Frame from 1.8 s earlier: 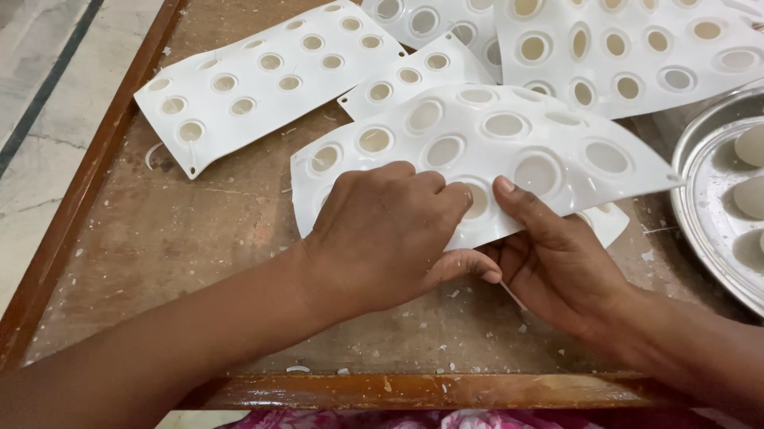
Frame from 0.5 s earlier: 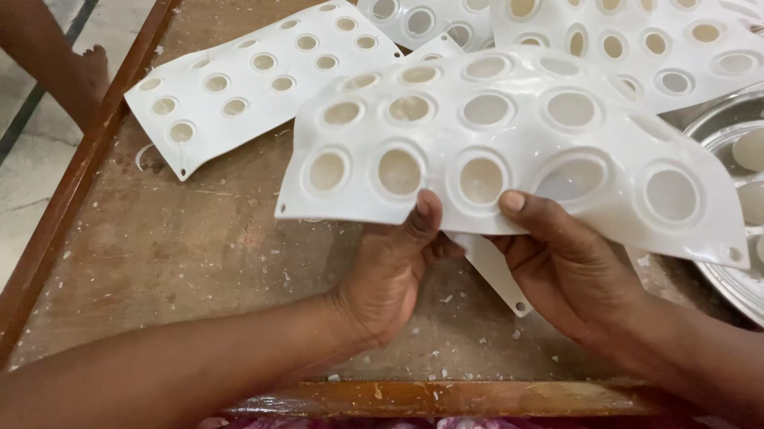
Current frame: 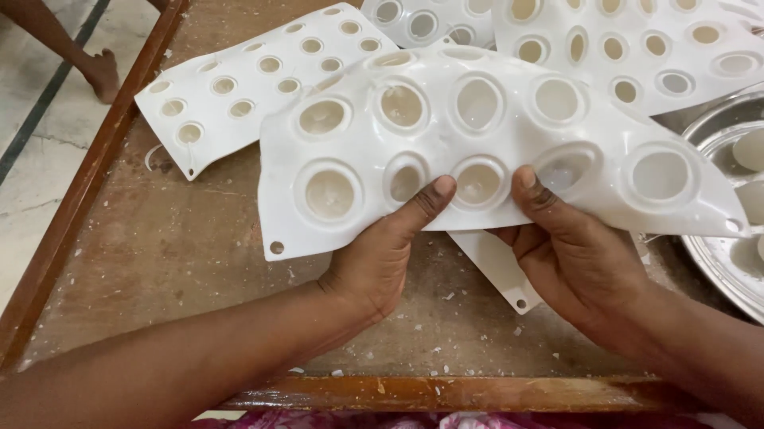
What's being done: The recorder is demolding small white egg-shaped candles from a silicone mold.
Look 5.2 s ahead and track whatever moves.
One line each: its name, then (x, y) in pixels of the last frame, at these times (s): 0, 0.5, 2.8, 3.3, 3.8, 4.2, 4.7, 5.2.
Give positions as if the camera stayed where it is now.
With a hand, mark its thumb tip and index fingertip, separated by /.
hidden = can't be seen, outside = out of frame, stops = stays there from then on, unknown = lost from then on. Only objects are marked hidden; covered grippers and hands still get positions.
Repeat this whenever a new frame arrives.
white silicone egg mold: (480, 137) (500, 119) (432, 129) (426, 136) (450, 131) (464, 128) (506, 151) (528, 176)
white egg-shaped candle: (479, 184) (485, 208) hidden hidden hidden hidden hidden hidden
white egg-shaped candle: (392, 58) (419, 39) hidden hidden (400, 73) (405, 79) (466, 96) (481, 115)
white egg-shaped candle: (401, 105) (417, 107) (382, 98) (382, 95) (394, 95) (414, 102) (456, 132) (473, 161)
left hand: (447, 188)/(429, 159) (439, 193)/(441, 176) (422, 166)/(391, 137) (396, 169)/(379, 147) (417, 144)/(407, 128) (373, 135)/(394, 120) (388, 107)/(402, 144) (381, 137)/(409, 162)
right hand: (526, 173)/(508, 151) (521, 187)/(508, 184) unknown

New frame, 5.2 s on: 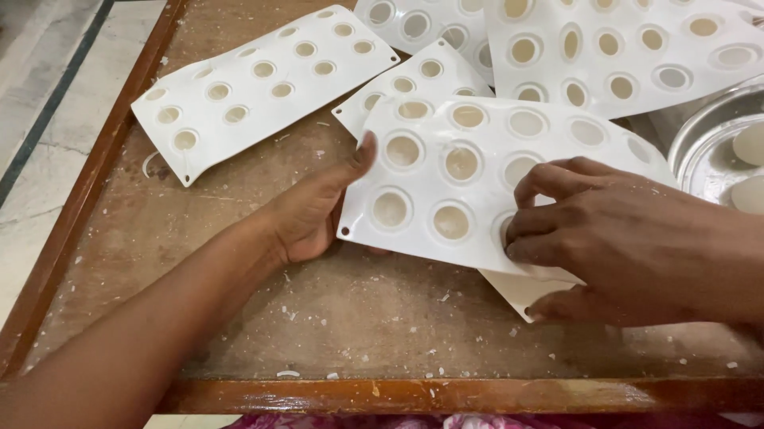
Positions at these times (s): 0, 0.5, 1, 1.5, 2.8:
white silicone egg mold: (516, 176) (538, 226) (538, 242) (532, 252) (534, 288)
white egg-shaped candle: (468, 116) (506, 161) (484, 168) (484, 184) (492, 269)
white egg-shaped candle: (461, 162) (494, 230) (475, 233) (467, 243) hidden
left hand: (365, 142)/(400, 164) (418, 255)/(420, 205) (476, 213)/(439, 70) (477, 206)/(441, 165) (456, 238)/(467, 235)
right hand: (545, 307)/(519, 257) (498, 153)/(507, 97) (502, 167)/(531, 144) (500, 193)/(507, 147) (503, 230)/(492, 222)

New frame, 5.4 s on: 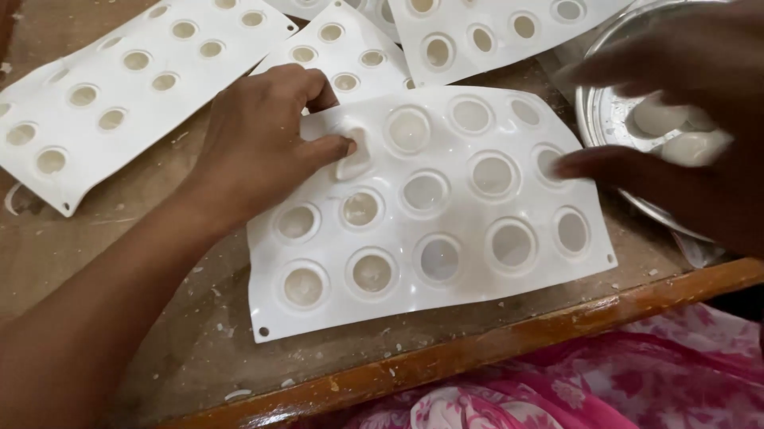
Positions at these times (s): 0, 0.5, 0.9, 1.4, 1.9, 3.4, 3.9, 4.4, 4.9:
white silicone egg mold: (426, 203) (395, 182) (398, 174) (406, 142) (430, 144) (454, 173) (457, 178) (447, 184) (447, 197)
white egg-shaped candle: (359, 209) (327, 178) (331, 177) (368, 140) (391, 133) (399, 164) (392, 146) (391, 171) (399, 220)
left hand: (348, 146)/(323, 121) (283, 95)/(279, 70) (309, 175)/(291, 74) (227, 101)/(309, 75) (339, 116)/(336, 55) (362, 169)/(362, 127) (390, 189)/(356, 142) (346, 175)/(349, 145) (358, 210)/(367, 140)

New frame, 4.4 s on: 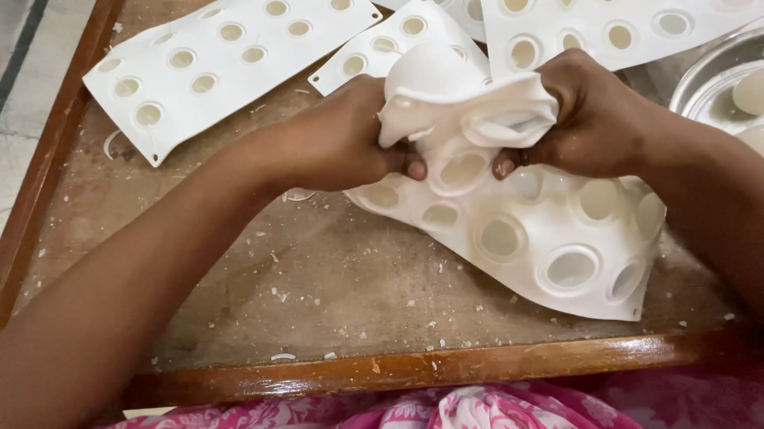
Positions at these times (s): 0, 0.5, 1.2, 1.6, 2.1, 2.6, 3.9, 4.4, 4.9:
white silicone egg mold: (519, 191) (518, 204) (528, 212) (516, 182) (520, 206) (515, 201) (510, 173) (511, 169) (536, 175)
white egg-shaped candle: (462, 170) (463, 220) (473, 211) (467, 162) (465, 216) (459, 215) (467, 143) (625, 124) outside
left hand: (418, 169)/(424, 141) (423, 205)/(442, 138) (443, 205)/(479, 154) (426, 154)/(420, 110) (430, 192)/(455, 125) (423, 191)/(459, 145) (416, 138)/(427, 127) (413, 139)/(432, 114) (462, 161)/(427, 146)
right hand: (497, 169)/(489, 139) (506, 203)/(497, 191) (540, 187)/(523, 171) (496, 193)/(495, 138) (510, 219)/(482, 166) (502, 209)/(468, 176) (483, 181)/(457, 91) unknown

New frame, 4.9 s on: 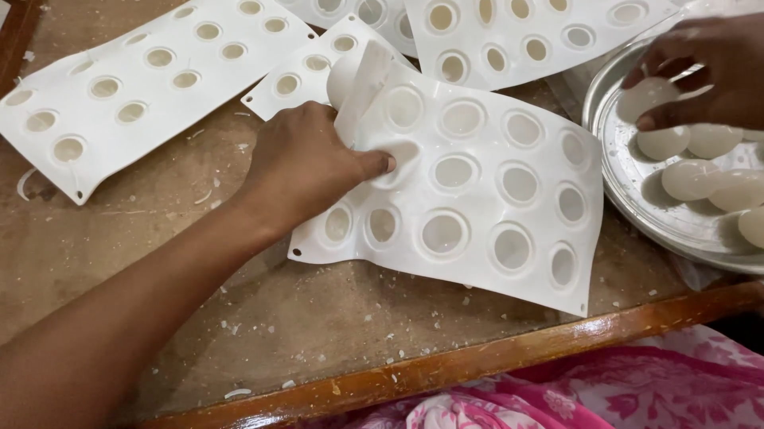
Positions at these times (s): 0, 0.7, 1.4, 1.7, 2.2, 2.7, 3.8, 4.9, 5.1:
white silicone egg mold: (454, 179) (454, 177) (449, 191) (435, 164) (446, 175) (404, 108) (408, 90) (422, 90) (420, 87)
left hand: (384, 171)/(350, 159) (368, 169)/(381, 98) (356, 131)/(332, 85) (356, 158)/(319, 94) (332, 115)/(317, 59) (313, 59)/(336, 65) (338, 146)/(332, 105) (386, 164)/(359, 117) (375, 158)/(355, 121)

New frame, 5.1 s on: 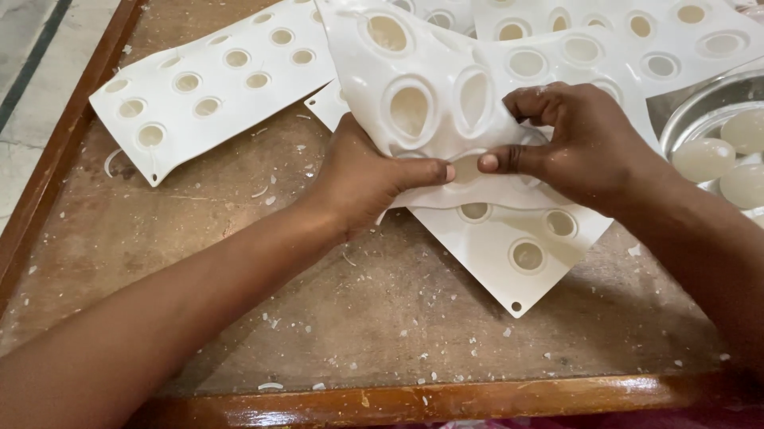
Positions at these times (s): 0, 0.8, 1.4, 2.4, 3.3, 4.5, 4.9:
white silicone egg mold: (501, 107) (505, 111) (482, 118) (469, 118) (462, 130) (465, 113) (469, 124)
left hand: (447, 172)/(430, 134) (444, 186)/(434, 140) (429, 229)/(439, 133) (414, 230)/(446, 167) (423, 220)/(436, 147) (450, 180)/(443, 116) (446, 201)/(445, 126)
right hand: (484, 170)/(495, 122) (500, 166)/(499, 123) (497, 187)/(491, 169) (489, 196)/(492, 183) (489, 189)/(485, 187) (496, 180)/(470, 133) (494, 205)/(463, 155)

